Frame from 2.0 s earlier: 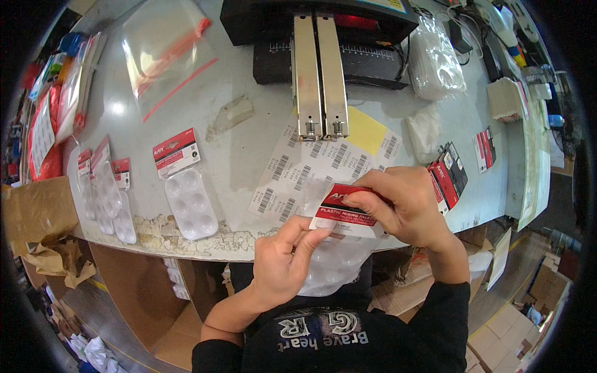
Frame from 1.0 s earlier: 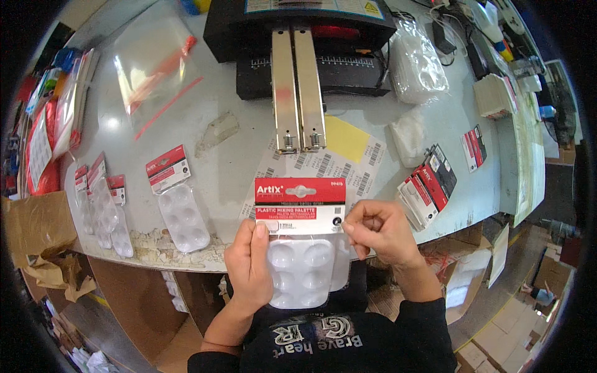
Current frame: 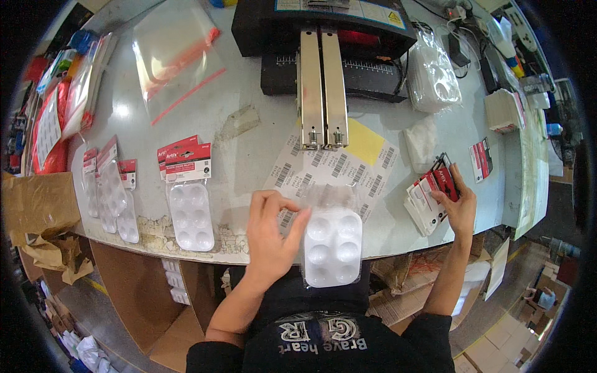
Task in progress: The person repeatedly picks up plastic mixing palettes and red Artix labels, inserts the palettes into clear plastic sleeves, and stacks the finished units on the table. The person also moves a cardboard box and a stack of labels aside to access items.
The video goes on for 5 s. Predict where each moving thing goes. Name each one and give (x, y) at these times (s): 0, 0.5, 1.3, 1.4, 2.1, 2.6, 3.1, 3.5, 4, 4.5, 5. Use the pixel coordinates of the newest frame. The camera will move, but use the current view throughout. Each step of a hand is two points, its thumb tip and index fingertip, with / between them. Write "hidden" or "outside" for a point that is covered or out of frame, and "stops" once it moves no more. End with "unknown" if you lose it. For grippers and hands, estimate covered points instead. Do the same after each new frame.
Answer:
white palette in clear sleeve: (332, 247) (330, 254) (333, 258) (321, 257) (310, 248) (315, 207) (226, 211) (221, 206) stops
red Artix header card: (442, 185) (355, 205) (343, 208) (334, 196) (318, 185) (304, 137) (215, 149) (206, 153) stops
left hand: (287, 214)/(276, 208) (310, 229)/(310, 221) (306, 224)/(307, 222) (291, 217)/(293, 215) (271, 203)/(280, 202) (274, 158)/(279, 171) (197, 165)/(190, 160) (306, 219)/(290, 212) (309, 214)/(291, 212) (311, 214)/(296, 213) (311, 219)/(311, 216)
right hand: (432, 196)/(452, 167) (345, 222)/(356, 194) (349, 182)/(352, 176) (359, 182)/(360, 177) (358, 212)/(354, 214) (348, 158)/(349, 167) (450, 158)/(444, 163) (420, 132)/(424, 125) (415, 129)/(429, 120) (460, 178)/(478, 167) (439, 194)/(453, 174)

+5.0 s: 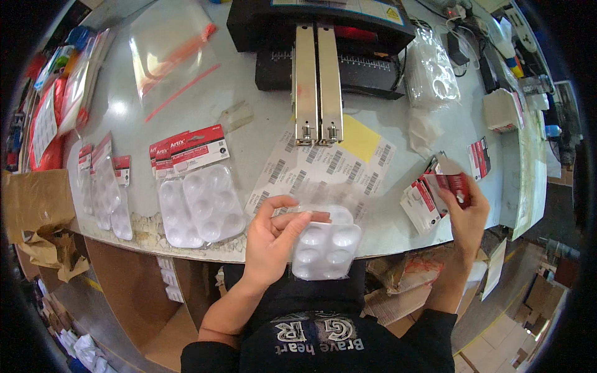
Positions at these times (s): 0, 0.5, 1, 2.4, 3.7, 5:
white palette in clear sleeve: (325, 246) (321, 258) (321, 258) (312, 244) (211, 205) (161, 192)
red Artix header card: (452, 185) (344, 210) (337, 203) (310, 173) (201, 144) (202, 145)
white palette in clear sleeve: hidden hidden hidden hidden (324, 242) (323, 255)
red Artix header card: hidden hidden hidden hidden (440, 180) (334, 201)
left hand: (304, 216)/(305, 214) (311, 225)/(313, 219) (296, 217)/(300, 216) (275, 183)/(286, 193) (188, 162)/(183, 162) (307, 224)/(307, 220)
right hand: (436, 193)/(451, 173) (332, 223)/(348, 200) (352, 196)/(362, 188) (349, 187)/(346, 193) (418, 187)/(440, 155) (334, 205)/(341, 193)

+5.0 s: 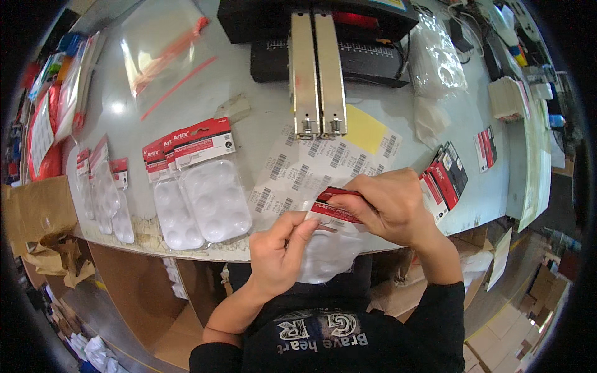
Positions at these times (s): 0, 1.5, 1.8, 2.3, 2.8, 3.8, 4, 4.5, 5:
white palette in clear sleeve: (328, 254) (265, 207) (206, 190) (183, 167) stops
red Artix header card: (340, 211) (257, 136) (193, 134) (150, 129) stops
white palette in clear sleeve: hidden (329, 236) (329, 236) (331, 239) (326, 246) (327, 250) (313, 244) (313, 247) (309, 235)
red Artix header card: hidden hidden (448, 176) (455, 185) (385, 196) (340, 192) (320, 180) (318, 180) (307, 165)
left hand: (311, 222)/(311, 218) (223, 152)/(224, 155) (233, 206)/(221, 175) (313, 210)/(304, 210) (317, 223)/(307, 225) (302, 212)/(308, 214) (280, 203)/(289, 206) (276, 202)/(285, 204) (271, 184)/(281, 197)
right hand: (338, 203)/(346, 189) (402, 158)/(409, 143) (433, 189)/(456, 157) (439, 180)/(447, 160) (367, 203)/(372, 167) (352, 177)/(352, 168) (367, 186)/(363, 179) (359, 204)/(358, 207) (350, 183)/(351, 192)

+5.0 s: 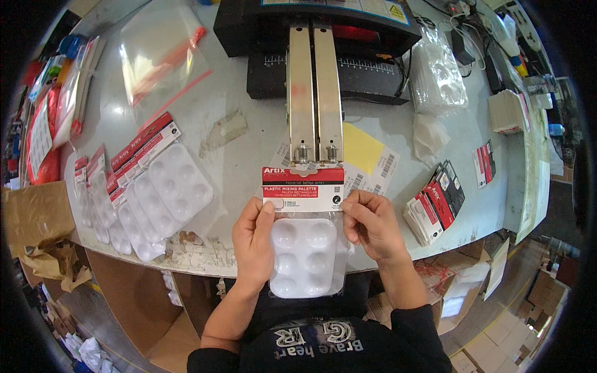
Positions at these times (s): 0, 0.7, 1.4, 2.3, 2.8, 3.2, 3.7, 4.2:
white palette in clear sleeve: (303, 257) (301, 257) (297, 222) (181, 177) stops
red Artix header card: (302, 189) (301, 182) (297, 144) (161, 129) stops
left hand: (267, 205)/(277, 217) (265, 189)/(271, 211) (256, 170)/(261, 177) unknown
right hand: (346, 205)/(347, 213) (353, 191)/(353, 202) (362, 165)/(357, 172) (416, 193)/(449, 170) unknown

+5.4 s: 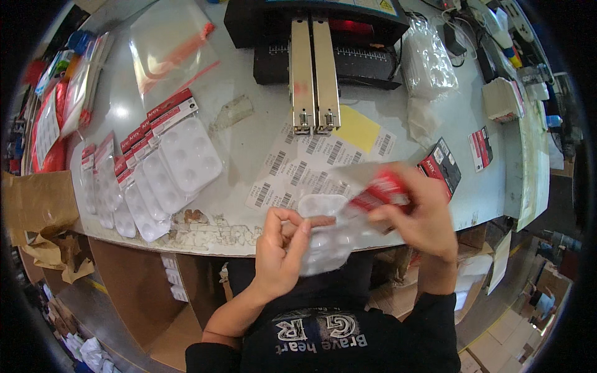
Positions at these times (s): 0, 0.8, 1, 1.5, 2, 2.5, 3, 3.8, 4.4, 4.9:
white palette in clear sleeve: (326, 238) (323, 247) (325, 247) (324, 251) (303, 242) (308, 251) (305, 190) (175, 175) stops
red Artix header card: (378, 193) (341, 203) (335, 204) (337, 196) (304, 179) (304, 182) (299, 122) (176, 124) stops
white palette in clear sleeve: hidden hidden hidden hidden hidden hidden (322, 245) (322, 245) (326, 229) (325, 241)
red Artix header card: hidden hidden hidden hidden hidden hidden (439, 167) (437, 171) (427, 184) (343, 189)
left hand: (307, 223)/(301, 215) (309, 224)/(309, 219) (311, 225)/(311, 220) (294, 216)/(296, 213) (263, 201)/(274, 199) (269, 199)/(278, 206) (264, 145)/(268, 160) (226, 184)/(225, 172) (312, 210)/(300, 206) (310, 212)/(313, 210)
right hand: (371, 209)/(383, 175) (330, 203)/(353, 194) (327, 204)/(350, 194) (340, 187)/(355, 174) (351, 205)/(344, 208) (346, 201)/(348, 208) (352, 148)/(350, 149) (423, 191)/(447, 153) (409, 196)/(420, 160) (337, 210)/(346, 187)

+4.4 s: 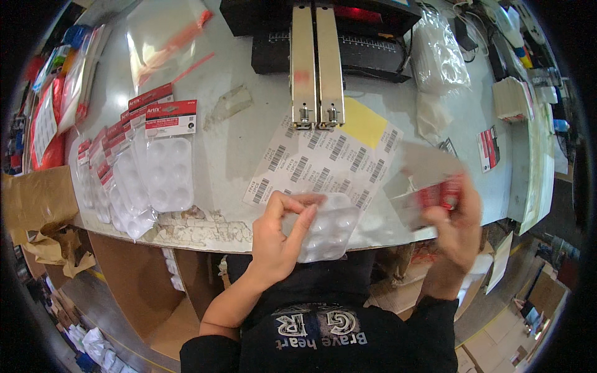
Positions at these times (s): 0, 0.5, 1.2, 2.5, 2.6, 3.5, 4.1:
white palette in clear sleeve: (326, 228) (324, 241) (307, 240) (306, 233) (305, 224) (306, 243) (305, 188)
red Artix header card: (437, 194) (343, 192) (314, 177) (302, 160) (300, 144) (303, 159) (303, 112)
left hand: (312, 210)/(299, 204) (309, 212)/(313, 209) (273, 201)/(282, 201) (272, 168)/(279, 183) (266, 155)/(274, 172) (267, 169)/(278, 184) (267, 134)/(275, 145)
right hand: (415, 202)/(429, 163) (338, 212)/(348, 187) (354, 189)/(357, 195) (344, 169)/(347, 182) (349, 156)/(351, 170) (346, 174)/(349, 186) (343, 137)/(341, 144)

